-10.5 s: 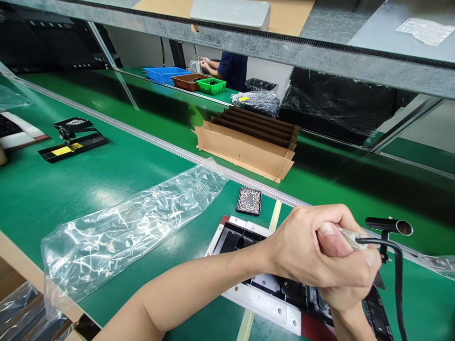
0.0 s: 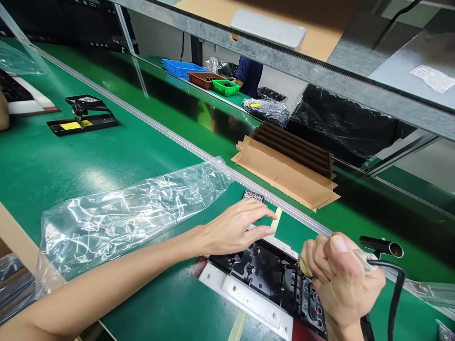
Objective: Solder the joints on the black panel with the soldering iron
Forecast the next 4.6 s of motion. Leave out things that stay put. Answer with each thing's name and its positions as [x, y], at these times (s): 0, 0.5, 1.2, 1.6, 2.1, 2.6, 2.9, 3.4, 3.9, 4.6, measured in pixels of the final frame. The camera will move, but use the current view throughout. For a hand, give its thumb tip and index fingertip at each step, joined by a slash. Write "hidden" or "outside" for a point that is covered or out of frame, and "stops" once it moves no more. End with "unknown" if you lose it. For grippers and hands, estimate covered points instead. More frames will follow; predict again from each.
soldering iron with yellow grip: [328, 264] [323, 261] [320, 258] [319, 258] [327, 262] [330, 263] [352, 268] [339, 266] [336, 267] [332, 265]
left hand: [276, 231]/[280, 222] [245, 233]/[252, 230] [252, 252]/[255, 231] [251, 249]/[255, 232] [249, 246]/[254, 232] stops
right hand: [330, 236]/[341, 275] [327, 234]/[341, 272] [326, 232]/[340, 270] [327, 229]/[340, 268] [329, 232]/[339, 270] [327, 243]/[335, 274] [386, 239]/[381, 281] [358, 236]/[361, 277] [356, 238]/[358, 278] [353, 237]/[355, 277]

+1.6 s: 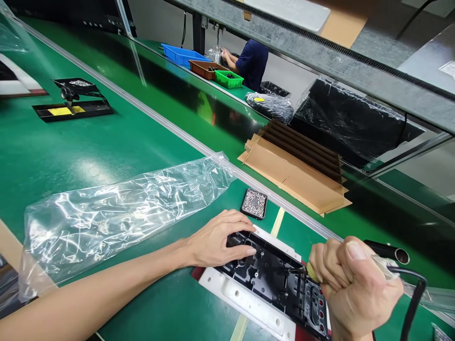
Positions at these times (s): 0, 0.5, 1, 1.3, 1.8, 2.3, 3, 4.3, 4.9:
soldering iron with yellow grip: [334, 269] [344, 276] [349, 277] [373, 284] [358, 280] [354, 281] [349, 278] [336, 270] [334, 268]
right hand: [344, 238]/[357, 281] [350, 243]/[356, 284] [346, 255]/[353, 288] [415, 254]/[405, 300] [383, 249]/[382, 293] [380, 251]/[378, 294] [375, 249]/[374, 292] [354, 240]/[358, 281] [351, 237]/[357, 279]

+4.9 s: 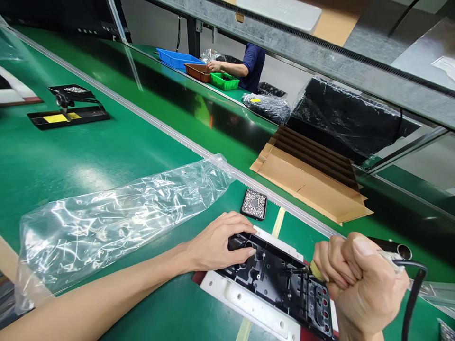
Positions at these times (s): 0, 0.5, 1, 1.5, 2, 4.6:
soldering iron with yellow grip: [336, 267] [335, 265] [336, 267] [336, 267] [337, 268] [454, 281]
left hand: [254, 252]/[258, 235] [253, 251]/[258, 236] [253, 252]/[258, 236] [253, 252]/[258, 235] [253, 252]/[259, 236] [226, 226]/[239, 217]
right hand: [352, 235]/[359, 278] [352, 232]/[359, 277] [353, 237]/[359, 279] [351, 235]/[359, 279] [354, 237]/[361, 279] outside

